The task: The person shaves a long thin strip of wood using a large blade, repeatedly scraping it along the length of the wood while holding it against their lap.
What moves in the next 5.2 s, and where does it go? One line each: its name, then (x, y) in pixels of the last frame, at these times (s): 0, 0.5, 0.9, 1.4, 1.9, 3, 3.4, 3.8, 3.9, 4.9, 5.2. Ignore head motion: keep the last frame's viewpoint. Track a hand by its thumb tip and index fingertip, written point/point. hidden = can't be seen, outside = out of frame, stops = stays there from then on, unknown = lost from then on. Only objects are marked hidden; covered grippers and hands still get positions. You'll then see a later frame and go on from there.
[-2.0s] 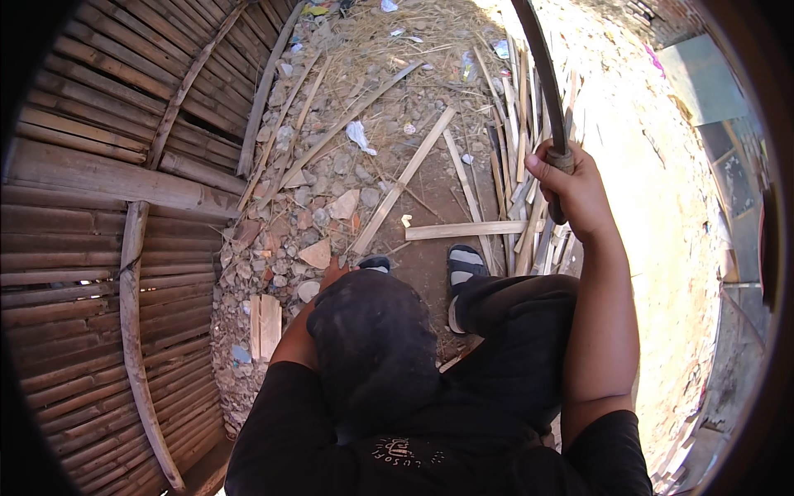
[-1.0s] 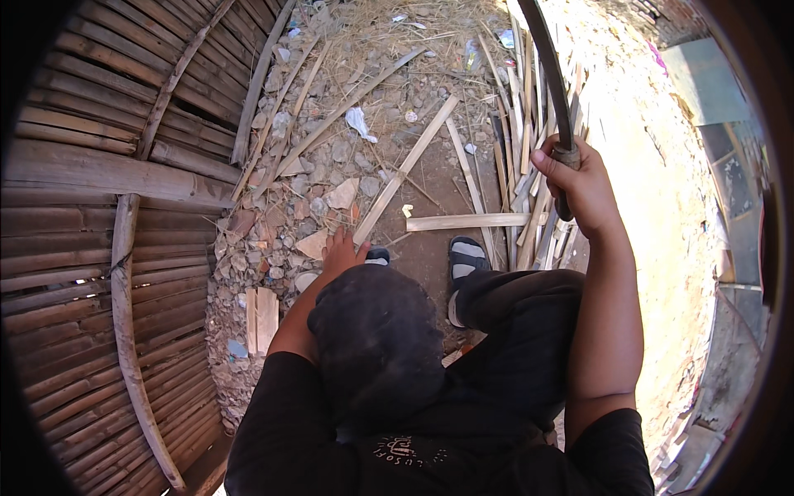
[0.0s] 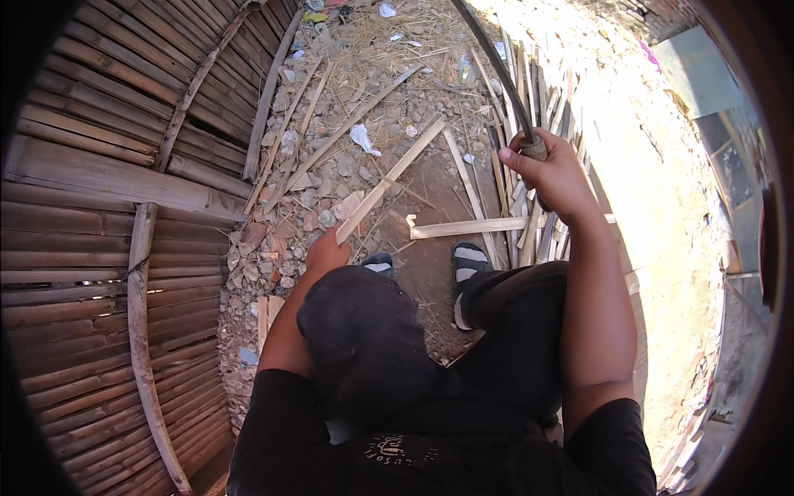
machete with a long dark blade: (499, 68) (451, 93) (429, 22) (559, 32) (497, 32) (393, 121) (369, 168) (375, 157) (363, 180) (357, 179) (446, 68)
long pale bamboo strip: (390, 180) (299, 168) (308, 44) (534, 131) (553, 112) (482, 114) (483, 115) (478, 100) (488, 111) (494, 114) (484, 107)
left hand: (345, 244)/(335, 236) (251, 235)/(232, 236) (275, 183)/(247, 192) (380, 220)/(347, 200) (389, 217)/(362, 189) (364, 213)/(342, 225) (369, 215)/(348, 224) (361, 208)/(341, 214) (357, 209)/(336, 210) (370, 214)/(345, 217) (357, 211)/(334, 213)
right hand: (500, 155)/(512, 155) (466, 166)/(477, 145) (449, 146)/(460, 141) (498, 117)/(495, 114) (455, 143)/(455, 133) (464, 178)/(474, 154) (453, 193)/(464, 168) (461, 192)/(467, 168) (458, 196)/(464, 170) (451, 197)/(460, 174) (493, 150)/(506, 131)

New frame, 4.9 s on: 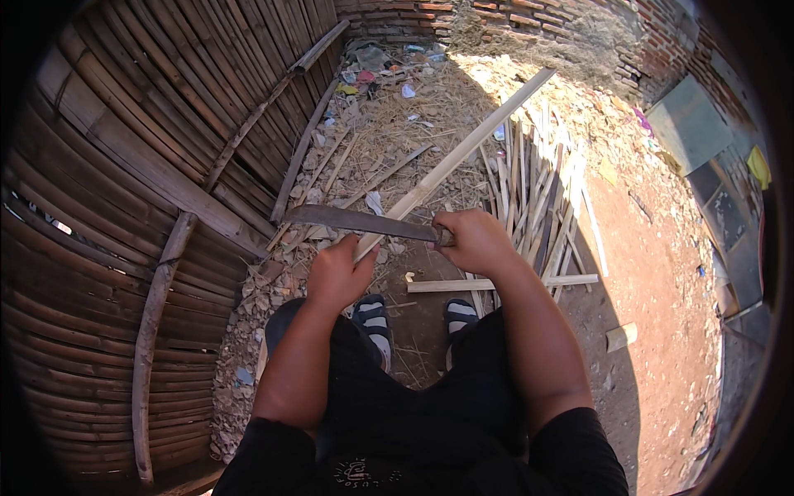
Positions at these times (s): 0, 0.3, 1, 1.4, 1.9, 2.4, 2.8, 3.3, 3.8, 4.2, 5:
machete with a long dark blade: (370, 223) (439, 147) (378, 208) (468, 127) (422, 161) (381, 210) (386, 208) (373, 218) (441, 145) (403, 190) (402, 176)
left hand: (376, 250)/(357, 252) (367, 246)/(349, 247) (369, 245)/(352, 238) (362, 246)/(346, 245) (371, 253)/(358, 255) (375, 254)/(364, 260) (361, 248)/(345, 244) (364, 248)/(347, 237) stops
right hand: (437, 242)/(445, 226) (470, 207)/(482, 195) (437, 241)/(447, 225) (481, 195)/(493, 187) (464, 216)/(474, 205) (449, 238)/(456, 224) (449, 235)/(458, 219) (437, 245)/(444, 226) (472, 209)/(483, 198) (456, 230)/(468, 217) (453, 222)/(464, 207)

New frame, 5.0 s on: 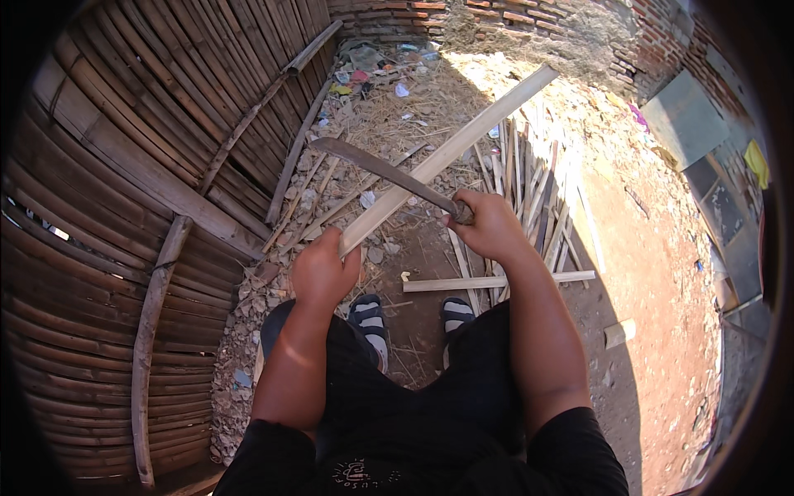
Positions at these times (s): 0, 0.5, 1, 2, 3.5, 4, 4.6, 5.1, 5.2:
machete with a long dark blade: (393, 175) (418, 156) (385, 189) (392, 182) (421, 151) (427, 147) (396, 178) (436, 140) (409, 170)
right hand: (445, 221)/(457, 205) (458, 213)/(469, 200) (441, 231)/(451, 216) (448, 223)/(460, 207) (459, 212)/(470, 201) (463, 209)/(474, 198) (451, 220)/(461, 209) (473, 202)/(486, 194) (457, 215)/(470, 204)

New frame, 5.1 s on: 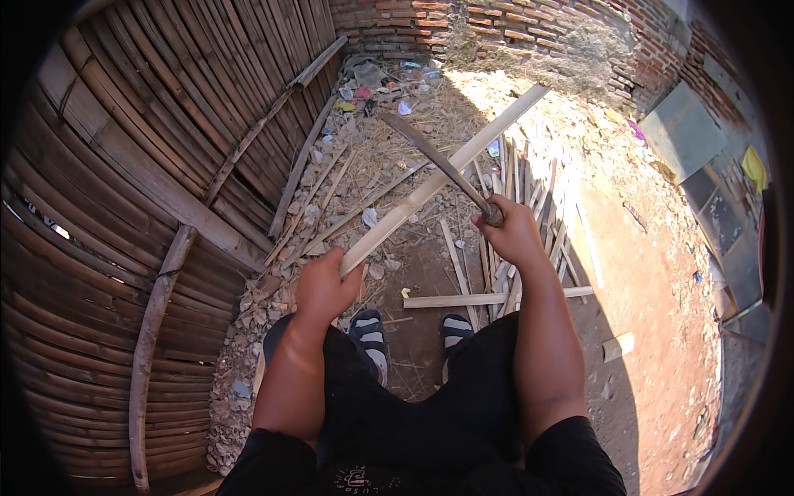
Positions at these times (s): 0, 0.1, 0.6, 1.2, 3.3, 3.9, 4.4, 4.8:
machete with a long dark blade: (438, 160) (412, 189) (448, 158) (436, 166) (443, 148) (444, 145) (447, 142) (432, 136)
long pale bamboo strip: (435, 181) (436, 179) (437, 182) (438, 184) (468, 195) (469, 194) (461, 194) (425, 191)
right hand: (473, 220)/(486, 213) (458, 233)/(470, 222) (473, 219)/(485, 210) (470, 220)/(480, 210) (437, 228)/(440, 219) (439, 228)/(442, 220) (430, 222)/(434, 213) (408, 218)/(408, 213)

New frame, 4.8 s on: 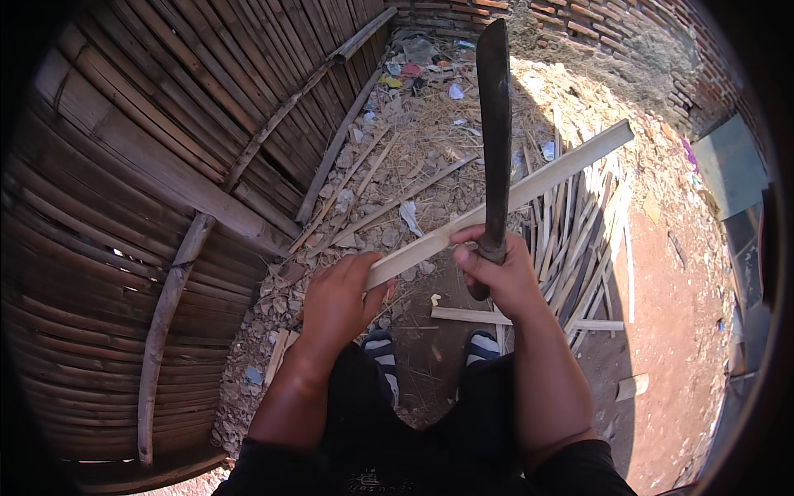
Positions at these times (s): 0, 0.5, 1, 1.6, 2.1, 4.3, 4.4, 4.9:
machete with a long dark blade: (496, 155) (378, 207) (363, 270) (340, 303) (343, 327) (414, 230) (451, 199) (408, 227)
long pale bamboo strip: (478, 219) (364, 231) (359, 264) (380, 278) (380, 274) (379, 278) stops
left hand: (392, 291)/(373, 257) (317, 342)/(298, 338) (316, 357)/(296, 360) (327, 366)/(302, 370) stops
right hand: (454, 256)/(454, 243) (417, 285)/(426, 260) (418, 321)/(430, 294) (426, 314)/(422, 293) (427, 329)/(431, 308) (456, 295)/(470, 269) (475, 274)/(490, 253) (456, 291)/(470, 270)

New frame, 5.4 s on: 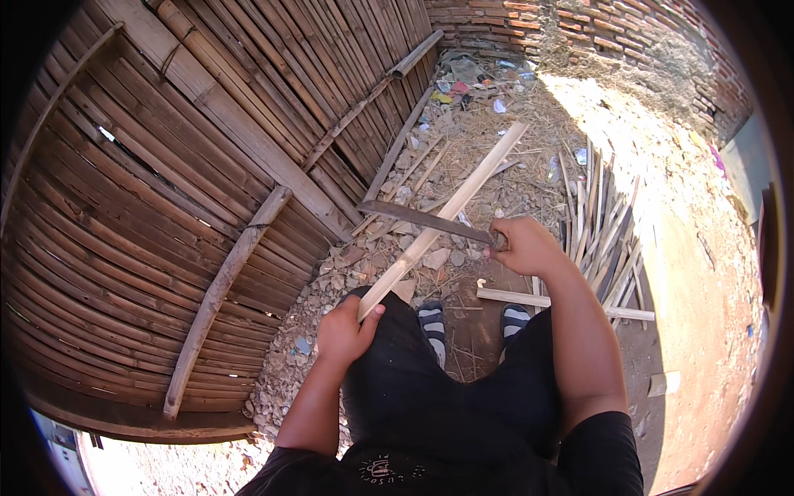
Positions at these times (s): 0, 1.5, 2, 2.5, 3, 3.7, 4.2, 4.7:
machete with a long dark blade: (434, 222) (435, 224) (482, 173) (498, 160) (425, 238) (442, 209) (419, 249) (447, 208)
right hand: (488, 255)/(498, 239) (491, 254)/(500, 238) (513, 226)/(524, 213) (519, 221)/(528, 208) (484, 261)/(491, 242) (495, 248)/(502, 231) (482, 270)/(488, 251) (495, 250)/(506, 232)

